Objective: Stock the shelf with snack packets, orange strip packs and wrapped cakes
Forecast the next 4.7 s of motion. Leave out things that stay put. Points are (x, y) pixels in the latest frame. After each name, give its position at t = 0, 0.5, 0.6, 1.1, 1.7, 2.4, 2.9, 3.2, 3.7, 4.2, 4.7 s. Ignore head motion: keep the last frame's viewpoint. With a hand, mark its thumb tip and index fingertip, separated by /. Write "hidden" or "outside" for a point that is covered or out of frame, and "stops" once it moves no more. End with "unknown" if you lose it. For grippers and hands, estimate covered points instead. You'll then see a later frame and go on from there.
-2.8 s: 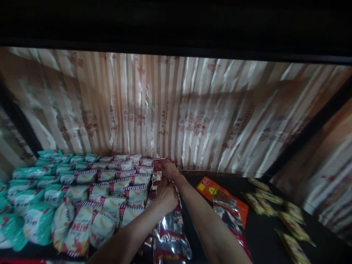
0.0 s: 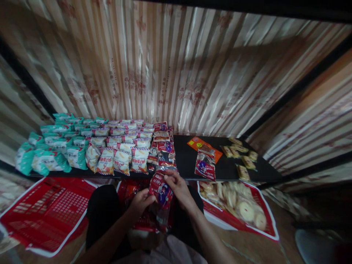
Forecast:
red and silver snack packet: (161, 197) (165, 179) (166, 174) (171, 154) (167, 138) (164, 134) stops
left hand: (156, 197)/(157, 197) (161, 175)/(160, 175) (162, 172)/(160, 173) (166, 157)/(163, 150) (163, 146)/(163, 141) (164, 139)/(165, 137) (166, 137)/(165, 136) (169, 137)/(165, 134) (168, 134)/(162, 131) stops
right hand: (165, 176)/(164, 172) (173, 174)/(169, 171) (172, 175)/(169, 169) (176, 154)/(177, 151) (171, 138)/(173, 133) (167, 137)/(167, 135) (171, 133)/(173, 132) unknown

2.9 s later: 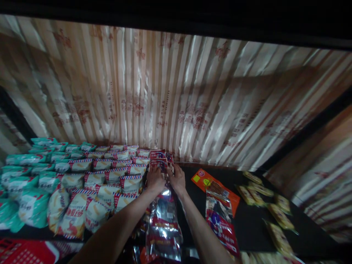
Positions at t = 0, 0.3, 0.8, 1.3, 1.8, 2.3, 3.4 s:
left hand: (161, 174)/(161, 171) (166, 173)/(161, 167) (165, 168)/(157, 162) (164, 166)/(156, 160) (165, 165)/(158, 160) (164, 166)/(158, 159) (177, 184)/(178, 180)

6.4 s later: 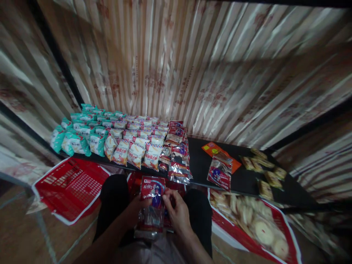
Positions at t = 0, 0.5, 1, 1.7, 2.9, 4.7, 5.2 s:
red and silver snack packet: (151, 205) (171, 198) (182, 167) (178, 146) stops
left hand: (153, 201)/(156, 196) (173, 187)/(175, 185) (181, 172)/(179, 170) (176, 155)/(174, 149) (180, 162)/(181, 155) unknown
right hand: (164, 196)/(163, 196) (181, 185)/(177, 183) (193, 160)/(191, 160) (187, 145)/(185, 143) (188, 148)/(185, 145) unknown

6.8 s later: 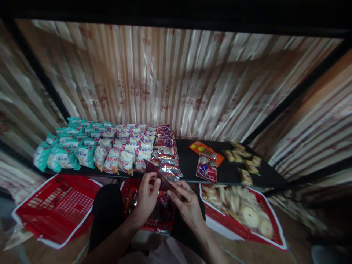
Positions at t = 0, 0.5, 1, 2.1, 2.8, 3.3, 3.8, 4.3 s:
red and silver snack packet: (159, 178) (161, 184) (168, 182) (170, 147) (166, 153) (166, 154) (165, 153) (165, 150)
left hand: (158, 180)/(158, 176) (162, 174)/(160, 171) (167, 176)/(165, 172) (165, 155)/(162, 148) (163, 160)/(161, 155) (164, 161)/(162, 154) (163, 164)/(163, 155) (161, 163)/(163, 154)
right hand: (169, 192)/(167, 188) (174, 203)/(162, 186) (181, 184)/(179, 176) (175, 145)/(177, 139) (172, 151)/(172, 148) (170, 151)/(172, 148) (170, 149)/(172, 145) (172, 140)/(170, 142)

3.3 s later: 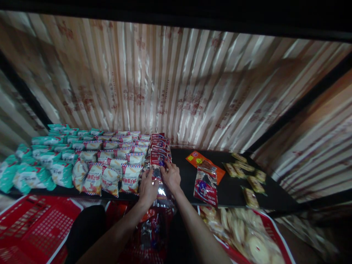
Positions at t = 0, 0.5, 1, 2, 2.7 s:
left hand: (155, 180)/(153, 170) (154, 183)/(154, 171) (151, 182)/(155, 170) (153, 184)/(154, 172) (162, 165)/(158, 156)
right hand: (163, 167)/(165, 161) (163, 163)/(165, 158) (166, 152)/(163, 154) (152, 165)/(155, 158) (171, 158)/(171, 154)

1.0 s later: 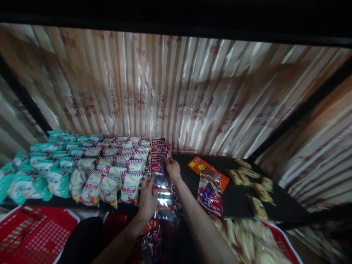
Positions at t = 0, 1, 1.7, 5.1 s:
left hand: (152, 191)/(155, 178) (153, 193)/(154, 181) (163, 173)/(158, 163) unknown
right hand: (167, 159)/(164, 160) (152, 173)/(156, 165) (172, 165)/(172, 161) unknown

